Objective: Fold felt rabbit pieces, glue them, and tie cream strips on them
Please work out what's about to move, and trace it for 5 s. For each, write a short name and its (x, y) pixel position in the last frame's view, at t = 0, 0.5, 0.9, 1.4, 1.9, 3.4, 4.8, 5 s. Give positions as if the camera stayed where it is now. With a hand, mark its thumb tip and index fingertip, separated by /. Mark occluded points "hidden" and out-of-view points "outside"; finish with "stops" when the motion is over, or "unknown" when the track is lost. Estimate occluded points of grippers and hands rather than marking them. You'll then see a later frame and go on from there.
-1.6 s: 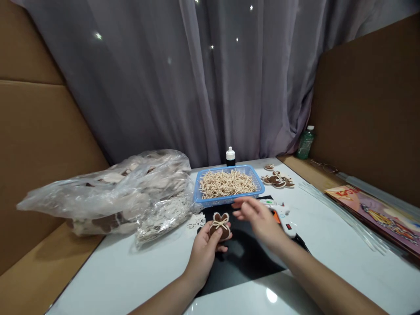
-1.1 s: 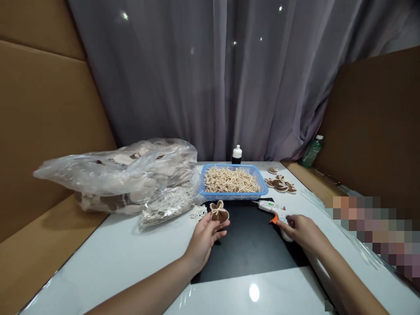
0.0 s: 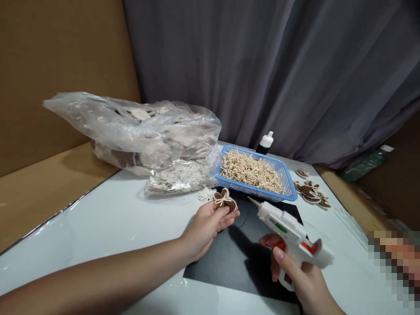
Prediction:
white hot glue gun with orange trigger: (292, 234) (273, 247) stops
right hand: (274, 248)/(268, 244) (261, 259)/(259, 264) (261, 257)/(258, 263) (262, 257)/(257, 262) (262, 255)/(261, 264) (264, 255)/(262, 262) (261, 254)/(255, 252) (261, 253)/(257, 248)

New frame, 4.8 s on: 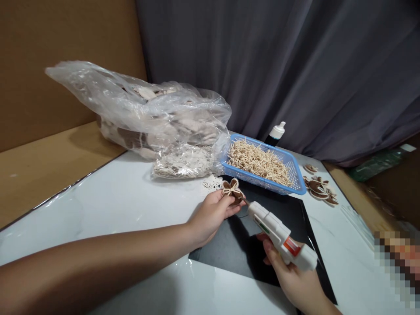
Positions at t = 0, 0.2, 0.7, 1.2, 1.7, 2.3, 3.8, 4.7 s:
brown felt rabbit with cream bow: (233, 192) (232, 191) (232, 192) (232, 191) (232, 191) (228, 191) (228, 177) (247, 197)
white hot glue gun with orange trigger: (280, 237) (282, 236) (281, 236) (281, 236) (287, 238) (314, 215) (330, 232) (330, 232)
left hand: (237, 198)/(242, 193) (236, 197)/(242, 193) (235, 197)/(241, 192) (235, 195)/(241, 191) (234, 197)/(240, 194) (229, 194)/(232, 193) (226, 183)/(225, 187) (247, 203)/(244, 198)
right hand: (266, 242)/(259, 240) (266, 241)/(260, 236) (266, 242)/(260, 237) (266, 245)/(259, 245) (269, 247)/(261, 241) (297, 221)/(296, 223) (231, 191)/(227, 193) (267, 208)/(264, 212)

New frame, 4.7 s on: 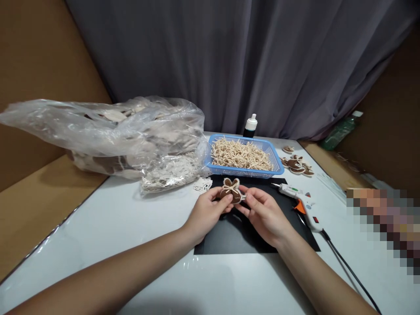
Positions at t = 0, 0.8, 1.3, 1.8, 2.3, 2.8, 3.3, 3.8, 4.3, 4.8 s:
brown felt rabbit with cream bow: (232, 191) (238, 197) (240, 193) (239, 193) (233, 194) (228, 186) (229, 186) (228, 186) (231, 189) (230, 189)
small white label: (243, 198) (237, 202) (239, 199) (241, 200) (235, 195) (230, 190) (232, 195) (232, 194) (235, 199) (234, 198)
left hand: (233, 196)/(231, 193) (234, 199)/(236, 202) (234, 198)/(240, 198) (236, 199)/(240, 204) (229, 194)/(233, 191) (228, 191)/(232, 188) (231, 195)/(230, 197) (230, 194)/(229, 197) (233, 198)/(233, 202) (232, 197)/(232, 199)
right hand: (248, 195)/(248, 200) (243, 198)/(244, 201) (261, 193)/(246, 186) (269, 185)/(244, 183) (256, 200)/(235, 187) (285, 202)/(291, 198) (239, 199)/(238, 200) (283, 180)/(286, 181) (237, 205)/(236, 203) (307, 167)/(303, 173)

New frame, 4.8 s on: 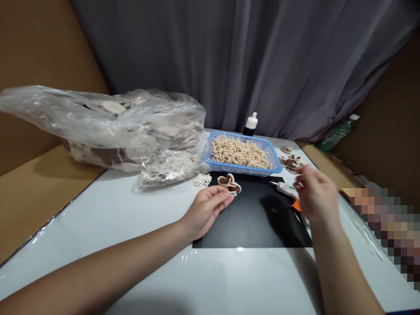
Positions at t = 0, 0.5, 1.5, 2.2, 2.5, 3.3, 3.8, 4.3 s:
brown felt rabbit with cream bow: (230, 185) (229, 185) (234, 193) stops
small white label: (233, 193) (231, 195) (237, 205) stops
left hand: (231, 192)/(231, 194) (230, 192)/(229, 196) (234, 201)/(231, 209) (236, 202)/(231, 211) (236, 203)/(231, 211) (236, 202)/(231, 210) (235, 202)/(231, 209) (233, 201)/(214, 206)
right hand: (304, 166)/(301, 171) (246, 193)/(236, 188) (246, 186)/(237, 191) (240, 192)/(241, 199) (240, 192)/(243, 200) (241, 200)/(242, 199) (236, 203)/(240, 201) (234, 202)/(240, 204)

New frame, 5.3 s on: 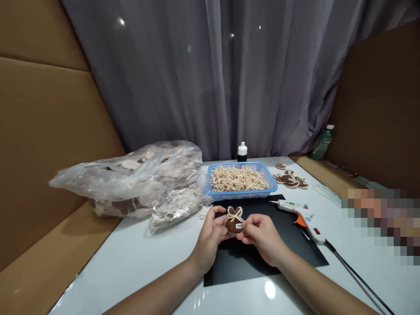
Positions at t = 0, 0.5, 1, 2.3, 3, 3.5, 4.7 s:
white hot glue gun with orange trigger: (303, 214) (303, 214) (303, 214) (303, 214) (303, 214) (303, 214) (325, 207)
left hand: (230, 225)/(224, 213) (236, 221)/(223, 208) (238, 223)/(224, 209) (235, 219)/(225, 209) (241, 235)/(233, 213) (238, 234)/(230, 204) (238, 235)/(238, 213)
right hand: (240, 229)/(244, 230) (247, 219)/(247, 224) (240, 224)/(244, 227) (240, 228)/(239, 234) (240, 224)/(238, 232) (241, 224)/(240, 230) (307, 222)/(307, 223)

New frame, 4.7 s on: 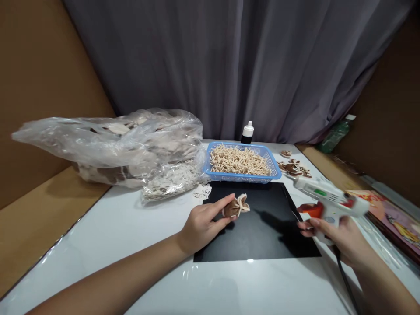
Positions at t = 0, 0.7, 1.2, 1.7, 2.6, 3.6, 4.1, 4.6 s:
white hot glue gun with orange trigger: (329, 201) (278, 245) stops
right hand: (307, 214)/(306, 214) (271, 252)/(273, 256) (272, 254)/(276, 262) unknown

